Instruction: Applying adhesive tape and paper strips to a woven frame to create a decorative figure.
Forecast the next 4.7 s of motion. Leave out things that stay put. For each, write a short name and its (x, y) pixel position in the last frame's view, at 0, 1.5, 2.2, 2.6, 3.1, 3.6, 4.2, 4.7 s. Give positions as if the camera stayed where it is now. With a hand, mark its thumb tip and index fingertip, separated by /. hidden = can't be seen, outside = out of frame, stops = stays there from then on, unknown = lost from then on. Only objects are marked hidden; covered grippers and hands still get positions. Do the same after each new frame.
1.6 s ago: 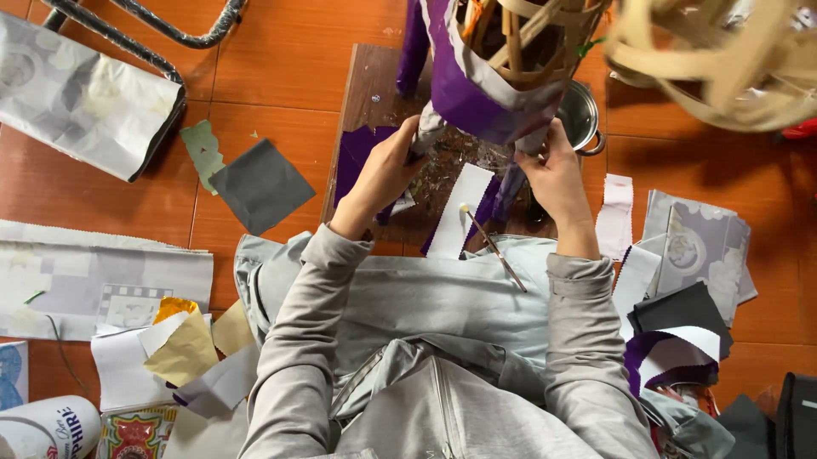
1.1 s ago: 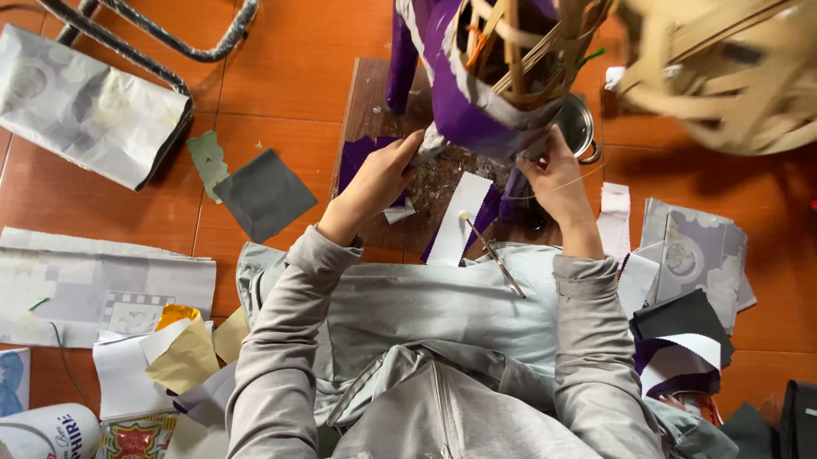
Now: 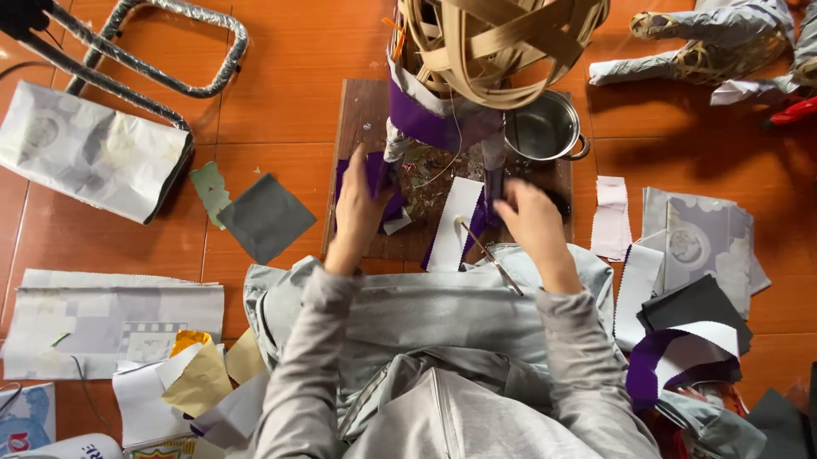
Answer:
thin glue brush: (489, 255) (464, 238) (481, 230) (444, 198) (469, 221) (567, 185) hidden hidden
purple paper strip with white back: (454, 226) (449, 210) (442, 208) (442, 217) (440, 214) (443, 228) (457, 196) (469, 108)
left hand: (388, 190)/(358, 145) (444, 234)/(451, 235) (437, 232)/(447, 228) (437, 242)/(448, 241) (429, 232)/(443, 232) (425, 223)/(440, 221) (428, 209)/(433, 197) (368, 131)/(370, 114)
right hand: (495, 204)/(508, 185) (484, 261)/(480, 250) (504, 265)/(499, 243) (456, 216)/(448, 204) (479, 240)/(475, 224) (573, 213)/(576, 196) (485, 201)/(486, 194) (587, 98)/(582, 93)

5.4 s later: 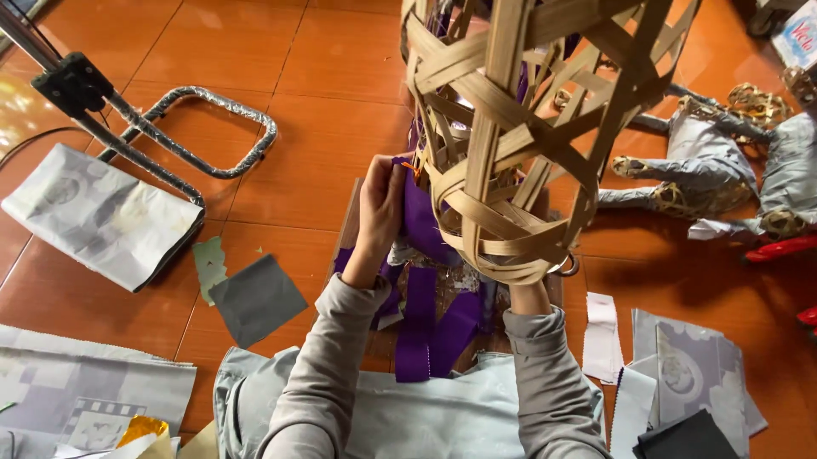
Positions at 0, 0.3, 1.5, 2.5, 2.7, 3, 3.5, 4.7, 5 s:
thin glue brush: hidden hidden hidden hidden hidden hidden (544, 312) (453, 326) (468, 374)
purple paper strip with white back: (412, 344) (412, 344) (412, 344) (443, 346) (431, 349) (436, 332) (428, 324) (430, 333) (425, 317)
left hand: (400, 164)/(411, 162) (404, 166)/(413, 140) (369, 251)/(357, 234) (431, 364)/(436, 356) (427, 371)/(426, 359) (421, 361)/(423, 354) (418, 359)/(421, 346) (421, 363)/(426, 360) (415, 337)/(430, 332)
right hand: (530, 168)/(535, 153) (524, 194)/(537, 175) (553, 280)/(553, 259) (458, 347)/(467, 372) (513, 324)/(492, 330) (529, 278)/(517, 269) (560, 347)/(556, 330) (466, 350)/(456, 336) (497, 411)/(491, 394)

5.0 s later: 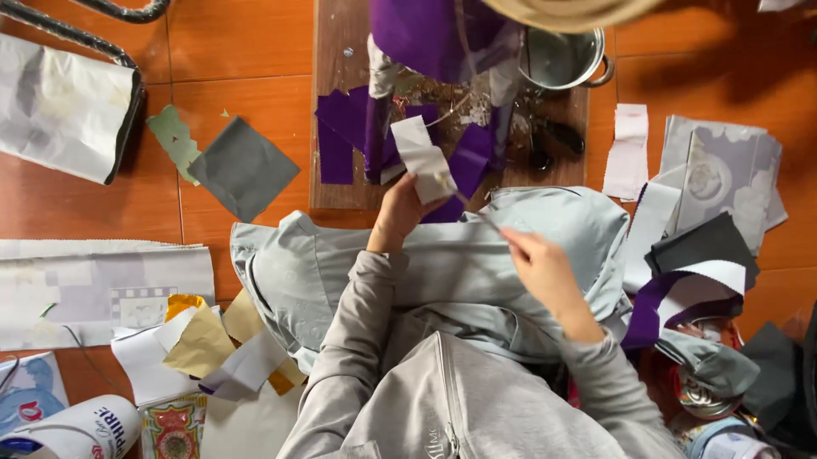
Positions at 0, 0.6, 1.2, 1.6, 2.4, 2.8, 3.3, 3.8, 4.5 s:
woven bamboo horse figure with purple paper: (444, 28) (444, 28) (444, 28) (444, 28) (444, 28) (444, 28) outside outside (443, 37)
thin glue brush: (480, 215) (578, 120) (588, 99) stops
purple paper strip with white back: (424, 159) (434, 200) (514, 152) (512, 75) (516, 58) (493, 80) (496, 110) hidden hidden
left hand: (415, 175)/(432, 166) (404, 187)/(427, 182) (435, 158)/(466, 163) (457, 146)/(469, 126) (491, 110)/(455, 73) (489, 105)/(469, 84) (373, 120)/(339, 125) (389, 121)/(370, 71) (392, 119)/(360, 68)
right hand: (511, 246)/(504, 229) (582, 154)/(586, 139) (521, 114)/(517, 113) (516, 83)/(517, 94) (501, 71)/(497, 60) (512, 96)/(506, 85) (475, 104)/(495, 64) (484, 89)/(510, 48) (477, 97)/(479, 63)

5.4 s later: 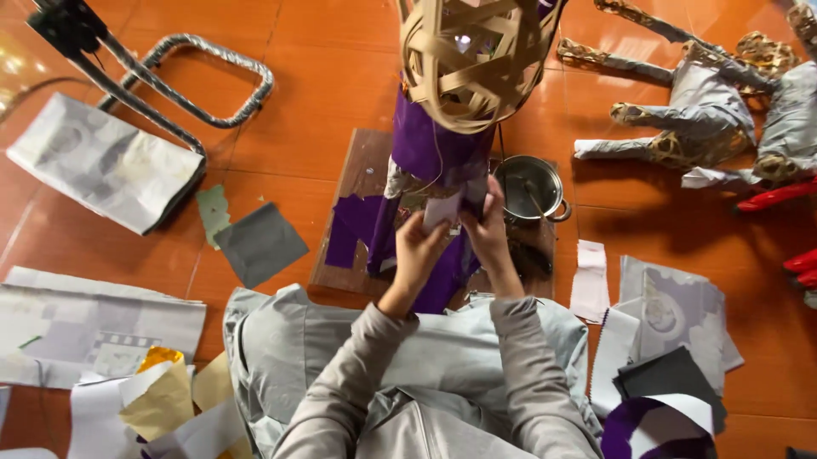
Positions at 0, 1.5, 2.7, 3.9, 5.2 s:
woven bamboo horse figure with purple paper: (447, 115) (447, 115) (430, 160) (446, 140) (456, 170)
purple paper strip with white back: (449, 207) (485, 202) hidden (490, 213) (490, 213)
purple paper strip with white back: (418, 251) (418, 251) (418, 251) (418, 251) (435, 267)
left hand: (445, 223)/(445, 216) (476, 223)/(474, 208) (495, 206)/(488, 213) (400, 255)/(391, 220) (415, 302)/(415, 300)
right hand: (460, 209)/(483, 176) (470, 224)/(491, 200) (444, 239)/(451, 228) (473, 247)/(487, 232) (454, 314)/(453, 301)

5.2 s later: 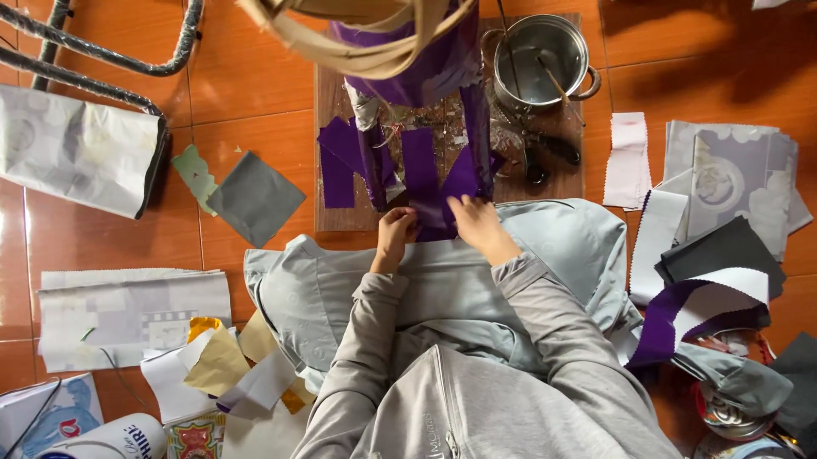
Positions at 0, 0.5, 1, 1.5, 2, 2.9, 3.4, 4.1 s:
purple paper strip with white back: (423, 181) (420, 188) (440, 179) (431, 198) (431, 197) (492, 179) (493, 185) (441, 204)
purple paper strip with white back: (460, 179) (460, 179) (460, 179) (460, 179) (460, 179) (460, 179) (444, 200) (434, 217)
left hand: (413, 213)/(413, 210) (409, 216)/(406, 200) (432, 233)/(410, 221) (422, 213)/(420, 205) (434, 219)/(421, 183) (453, 234)/(430, 214) (436, 217)/(425, 193) (418, 224)/(407, 187)
right hand: (456, 221)/(453, 206) (443, 210)/(445, 212) (454, 197)/(456, 194) (440, 227)/(435, 209) (445, 203)/(447, 196) (508, 183)/(524, 178) (497, 190)/(514, 186) (450, 199)/(446, 193)

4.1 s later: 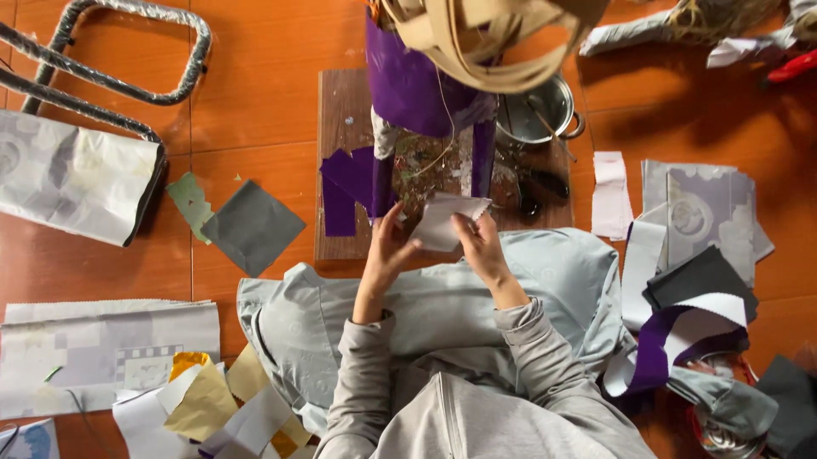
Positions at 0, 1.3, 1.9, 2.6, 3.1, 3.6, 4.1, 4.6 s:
thin glue brush: (551, 130) (577, 192) (422, 210) (435, 287) (425, 208) (436, 202) (451, 221) hidden
purple paper strip with white back: (449, 219) (421, 218) (420, 222) (419, 221) (419, 217) (419, 213) (407, 221) (417, 212)
purple paper strip with white back: (444, 229) (426, 226) (395, 205) stops
left hand: (423, 243)/(411, 208) (414, 249)/(412, 238) (416, 252)/(415, 243) (407, 242)/(419, 240) (408, 242)/(421, 241) (418, 265)/(414, 242) (386, 217)/(402, 206) (401, 213)/(414, 217)
right hand: (453, 218)/(448, 213) (596, 226)/(582, 219) (448, 229)/(439, 218) (466, 314)/(461, 303) (446, 233)/(438, 218) (455, 219)/(454, 240) (474, 247)/(466, 231) (431, 239)/(436, 212)

